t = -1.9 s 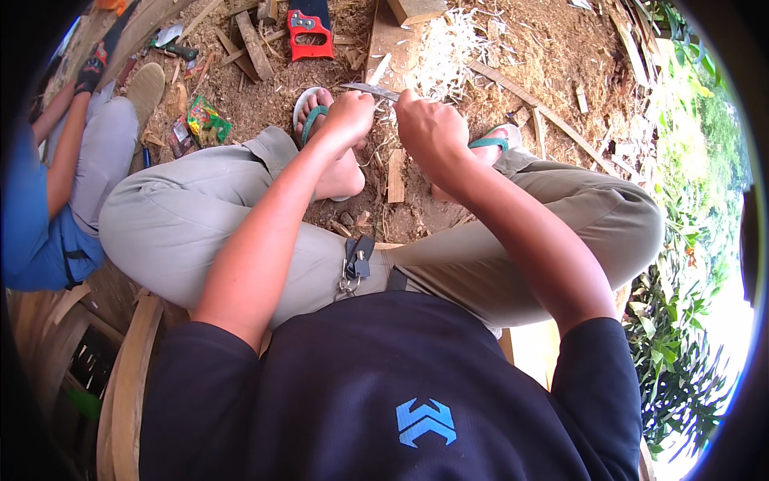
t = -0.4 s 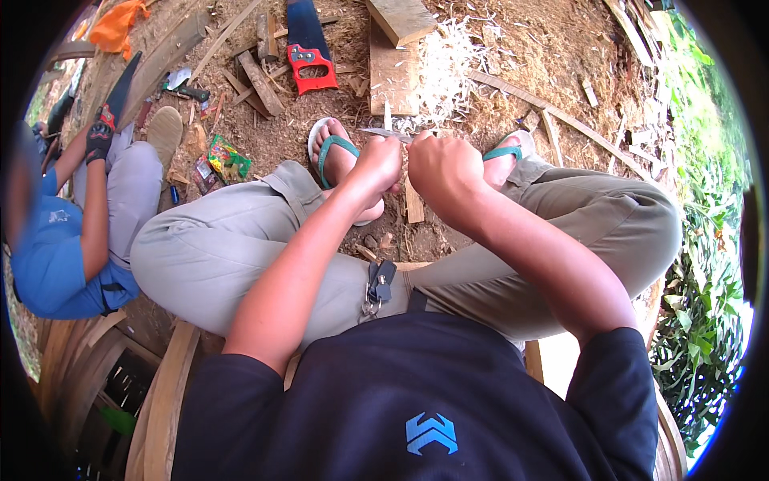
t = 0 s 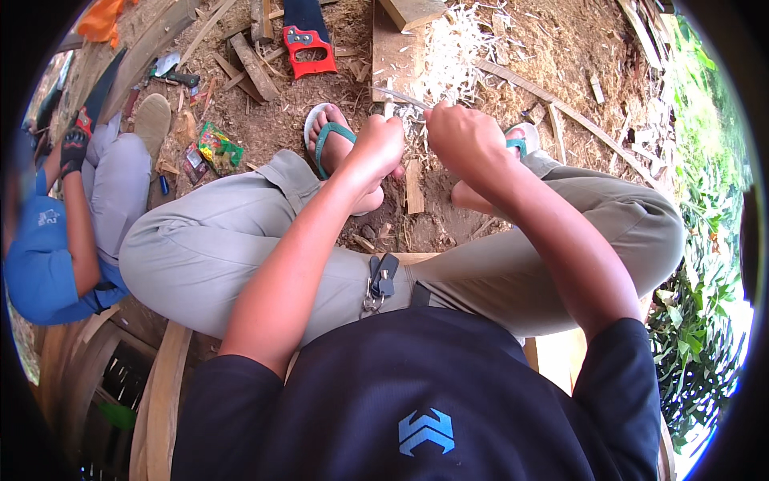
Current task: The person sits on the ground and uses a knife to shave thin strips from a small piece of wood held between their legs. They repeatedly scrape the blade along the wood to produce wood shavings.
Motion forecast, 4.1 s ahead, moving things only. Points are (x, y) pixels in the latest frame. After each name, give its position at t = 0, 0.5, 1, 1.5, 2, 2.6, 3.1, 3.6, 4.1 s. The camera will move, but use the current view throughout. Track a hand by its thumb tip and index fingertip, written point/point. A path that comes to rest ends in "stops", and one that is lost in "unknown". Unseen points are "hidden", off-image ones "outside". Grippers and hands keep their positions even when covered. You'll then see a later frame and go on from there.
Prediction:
small metal-bladed knife: (411, 100) (414, 124) (405, 125) (410, 128) (413, 130) (428, 98) (413, 129) (424, 97) (411, 121)
thin pale wooden stick: (388, 108) (388, 105) (386, 106) (389, 106) (392, 109) (404, 116) (394, 109) (393, 112) (394, 105)
left hand: (402, 126)/(402, 136) (396, 129)/(399, 136) (391, 129)/(391, 135) (396, 131)/(402, 138) (400, 129)/(400, 144) (409, 133)/(411, 152) (393, 129)/(400, 150) stops
right hand: (439, 129)/(448, 127) (439, 146)/(456, 152) (439, 169)/(442, 152) (450, 177)/(447, 163) (439, 153)/(457, 161) (442, 113)/(459, 122) (435, 147)/(454, 157) (445, 126)/(454, 126) (435, 146)/(448, 148)

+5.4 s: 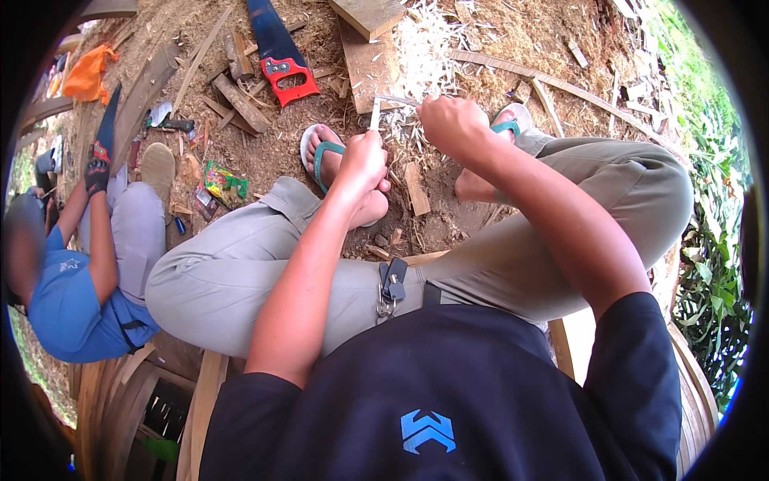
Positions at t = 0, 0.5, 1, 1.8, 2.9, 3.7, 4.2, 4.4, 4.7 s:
small metal-bladed knife: (405, 101) (401, 112) (400, 128) hidden hidden hidden hidden hidden hidden
thin pale wooden stick: (375, 118) (380, 119) (377, 117) (391, 111) stops
left hand: (377, 134)/(385, 145) (384, 135)/(388, 149) (390, 129)/(401, 156) (422, 129)/(414, 138) (427, 122)/(415, 134) (427, 123)/(415, 136) (425, 125)/(413, 138) (428, 125)/(416, 138) (422, 119)/(415, 136)
right hand: (430, 123)/(435, 121) (432, 134)/(438, 132) (423, 136)/(450, 145) (456, 142)/(457, 136) (439, 148)/(441, 144) (428, 152)/(441, 139) (440, 141)/(450, 133) (438, 164)/(444, 145) (437, 119)/(446, 113)

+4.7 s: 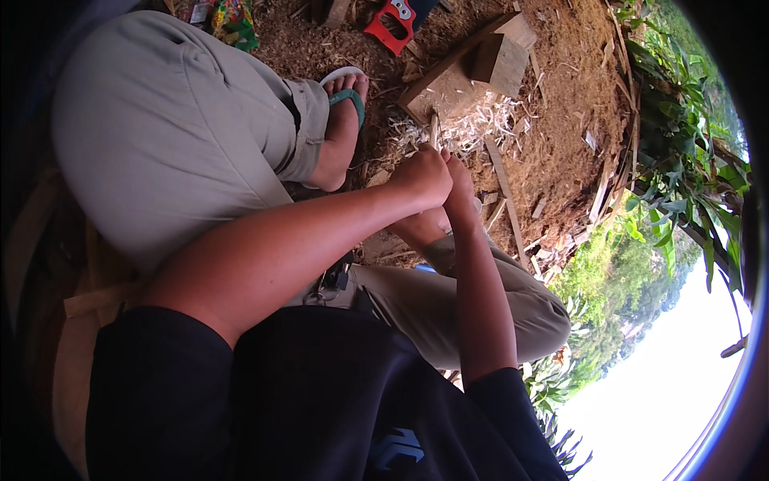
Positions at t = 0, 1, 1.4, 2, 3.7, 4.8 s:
small metal-bladed knife: hidden hidden hidden hidden (435, 158) (434, 123)
left hand: (445, 161)/(421, 162) (444, 160)/(420, 161) (439, 161)/(418, 160) (444, 157)/(422, 167) (419, 139)/(407, 162) (420, 143)/(408, 163)
right hand: (436, 163)/(442, 164) (440, 158)/(443, 168) (427, 176)/(437, 176) (426, 173)/(434, 167) (441, 180)/(440, 200) (434, 157)/(433, 161)

